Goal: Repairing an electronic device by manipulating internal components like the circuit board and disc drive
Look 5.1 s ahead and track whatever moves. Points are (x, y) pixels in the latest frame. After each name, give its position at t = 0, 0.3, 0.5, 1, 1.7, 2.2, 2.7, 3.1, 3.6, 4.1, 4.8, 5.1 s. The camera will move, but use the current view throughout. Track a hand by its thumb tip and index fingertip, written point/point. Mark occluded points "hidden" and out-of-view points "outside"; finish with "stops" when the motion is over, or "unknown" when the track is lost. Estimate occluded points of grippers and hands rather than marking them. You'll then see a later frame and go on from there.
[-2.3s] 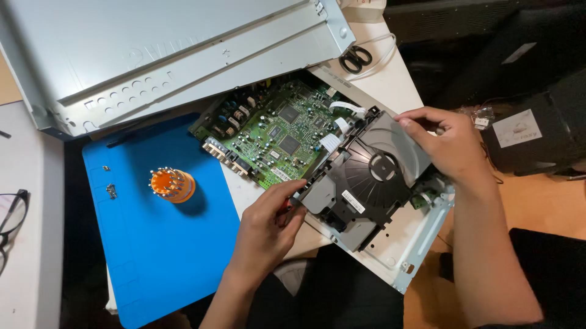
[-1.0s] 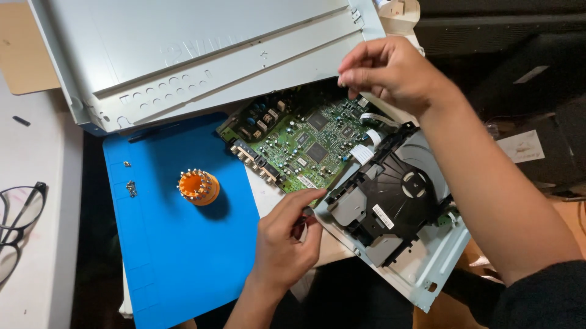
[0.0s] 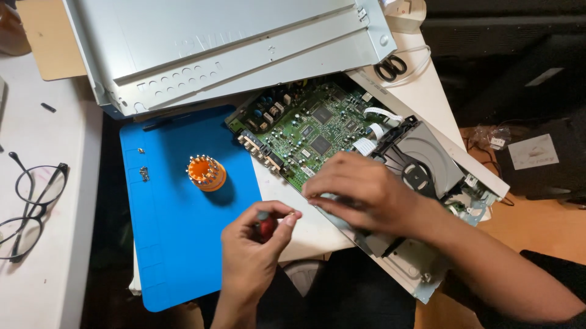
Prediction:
red-handled screwdriver: (266, 227) (156, 245) (139, 238) (121, 204) (106, 175) (227, 228) (318, 205) (317, 207) (310, 211) (312, 207) (315, 203) (320, 202)
black and grey disc drive: (412, 178) (412, 178) (412, 178) (412, 178) (412, 178) (412, 178) (400, 177) (400, 171) (404, 160) (413, 152) (415, 142) (411, 144)
left hand: (296, 216)/(293, 215) (181, 223)/(178, 219) (156, 219)/(154, 213) (140, 194)/(139, 184) (122, 165)/(124, 158) (253, 205)/(258, 195) (338, 193)/(339, 179) (335, 195)/(334, 185) (329, 199)/(329, 197) (327, 197)/(332, 184) (340, 198)/(341, 184) (346, 199)/(344, 179)
right hand: (312, 204)/(305, 194) (344, 87)/(340, 80) (333, 78)/(338, 69) (343, 79)/(343, 71) (357, 79)/(346, 69) (372, 115)/(366, 112) (404, 121)/(379, 127) (424, 117)/(398, 116) (434, 110)/(412, 119) (451, 105)/(433, 102) (440, 101)/(424, 108) (425, 108)/(411, 113)

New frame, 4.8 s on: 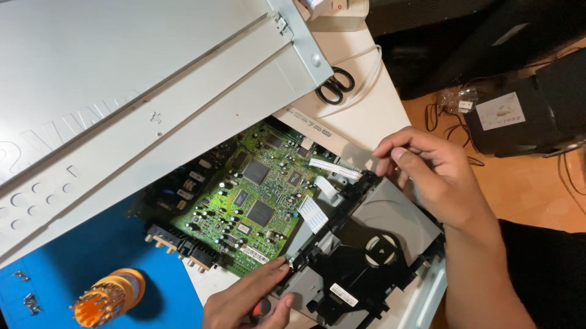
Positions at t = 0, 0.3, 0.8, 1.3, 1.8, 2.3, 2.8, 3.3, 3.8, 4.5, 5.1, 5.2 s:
red-handled screwdriver: (261, 309) (266, 308) (267, 308) (264, 307) (266, 315) (230, 327) outside outside outside outside (259, 317) (258, 315)
black and grey disc drive: (364, 260) (362, 264) (358, 269) (350, 277) outside outside outside outside outside outside outside outside
left hand: (291, 291)/(291, 269) (298, 294)/(292, 265) (297, 296)/(289, 269) (296, 300)/(287, 271) (291, 310)/(284, 283) (254, 309)/(251, 299) outside outside (11, 291)/(14, 286) outside (270, 302)/(273, 296) (268, 298)/(273, 290)
right hand: (395, 151)/(378, 157) (378, 160)/(363, 161) (367, 171)/(353, 175) (340, 176)/(340, 163) (302, 190)/(305, 186) (268, 213)/(278, 206) outside outside outside outside outside/(285, 324) outside/(286, 324)

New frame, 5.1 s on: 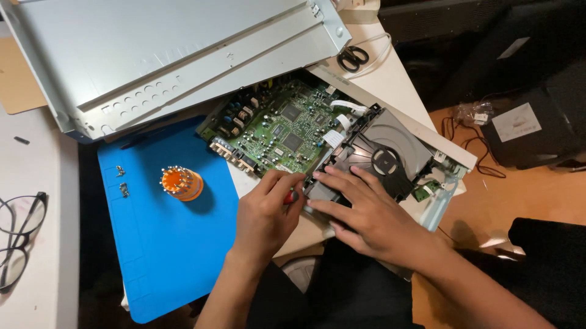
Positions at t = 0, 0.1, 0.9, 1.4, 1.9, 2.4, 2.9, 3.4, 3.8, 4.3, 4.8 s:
red-handled screwdriver: (291, 196) (290, 198) (289, 204) (290, 207) (293, 207) (297, 209) (299, 214) stops
black and grey disc drive: (374, 166) (374, 164) (381, 175) (381, 175) (378, 180) stops
left hand: (300, 187)/(303, 180) (298, 187)/(303, 178) (300, 193)/(310, 181) (305, 199)/(313, 184) (317, 211)/(316, 177) (322, 212)/(317, 175) (318, 210)/(324, 187) (329, 216)/(324, 186) (329, 214)/(324, 185) (325, 212)/(321, 187) (325, 211)/(323, 185)
right hand: (332, 223)/(311, 203) (333, 224)/(312, 203) (342, 233)/(319, 212) (345, 238)/(323, 218) (400, 183)/(404, 149) (376, 218)/(384, 154) (352, 255)/(356, 175) (352, 247)/(356, 176) (349, 240)/(358, 180) (357, 237)/(357, 180) (348, 247)/(356, 180)

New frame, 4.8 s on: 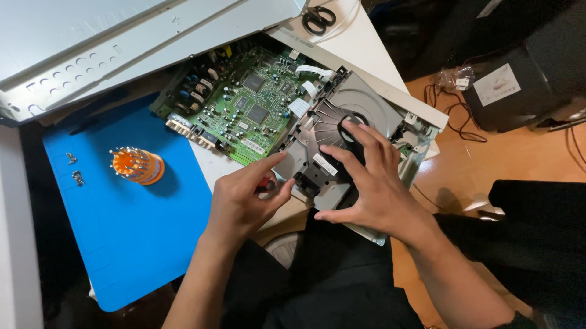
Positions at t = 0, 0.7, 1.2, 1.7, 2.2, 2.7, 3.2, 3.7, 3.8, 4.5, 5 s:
red-handled screwdriver: (266, 185) (267, 188) (269, 183) (271, 181) (263, 184) (262, 176) (267, 185) (268, 187) (269, 187) (268, 187) (248, 175)
left hand: (292, 183)/(287, 156) (289, 179)/(287, 167) (292, 176)/(286, 166) (300, 190)/(292, 163) (302, 195)/(286, 162) (299, 187)/(271, 158) (290, 184)/(283, 160) (284, 181)/(281, 160) (282, 181)/(280, 161) (282, 181)/(279, 161) (256, 167)/(249, 145)
right hand: (320, 218)/(322, 149) (322, 219)/(322, 159) (317, 219)/(320, 154) (320, 215)/(316, 155) (353, 185)/(344, 176) (312, 238)/(306, 170) (345, 210)/(321, 173) (317, 100)/(315, 92) (306, 91)/(303, 80) (311, 89)/(319, 90) (309, 95)/(309, 91)

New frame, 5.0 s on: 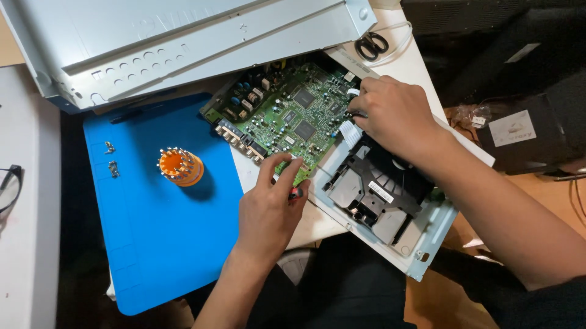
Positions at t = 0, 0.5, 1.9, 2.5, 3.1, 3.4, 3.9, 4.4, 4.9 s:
red-handled screwdriver: (295, 193) (306, 199) (276, 183) hidden hidden hidden (269, 222) (272, 236) (228, 220)
black and grey disc drive: (385, 181) (385, 181) (385, 181) (385, 181) (421, 163) (425, 167) (421, 159) (415, 148) (419, 134)
green circuit board: (289, 118) (289, 118) (289, 118) (289, 118) (305, 121) (310, 142) (300, 148) (302, 151) (303, 156)
open DVD player chassis: (339, 153) (339, 153) (339, 153) (336, 148) (363, 145) (369, 154) (362, 149) (363, 146) (372, 149)
left hand: (303, 185)/(301, 163) (308, 186)/(304, 177) (285, 173)/(289, 173) (287, 175)/(291, 162) (276, 184)/(295, 163) (264, 173)/(273, 159) (284, 205)/(275, 206) (297, 220)/(285, 208) (182, 229)/(205, 204)
right hand: (360, 120)/(360, 116) (365, 89)/(358, 74) (317, 179)/(299, 161) (366, 93)/(376, 75) (386, 81)/(386, 64) (380, 97)/(376, 75) (360, 93)/(353, 70) (352, 87)/(336, 66) (296, 235)/(293, 210)

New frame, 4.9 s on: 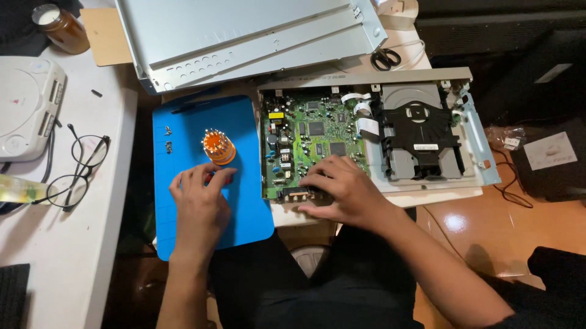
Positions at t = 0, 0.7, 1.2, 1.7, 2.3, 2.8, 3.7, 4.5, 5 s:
red-handled screwdriver: (248, 187) (207, 170) stops
green circuit board: (315, 144) (311, 143) (308, 141) (303, 135) (309, 157) (312, 157) (310, 144) (311, 146) (314, 145)
left hand: (212, 195)/(232, 174) (258, 177)/(260, 150) (261, 172)/(256, 150) (262, 170)/(259, 152) (258, 127)/(259, 109) (257, 125)/(259, 109) (258, 123)/(255, 107) (257, 123)/(256, 108) (283, 127)/(269, 115)
right hand: (302, 207)/(301, 185) (305, 200)/(302, 185) (301, 203)/(297, 186) (288, 199)/(295, 177) (278, 128)/(267, 116) (279, 127)/(267, 116) (297, 213)/(289, 178) (294, 207)/(295, 190) (295, 208)/(294, 189)

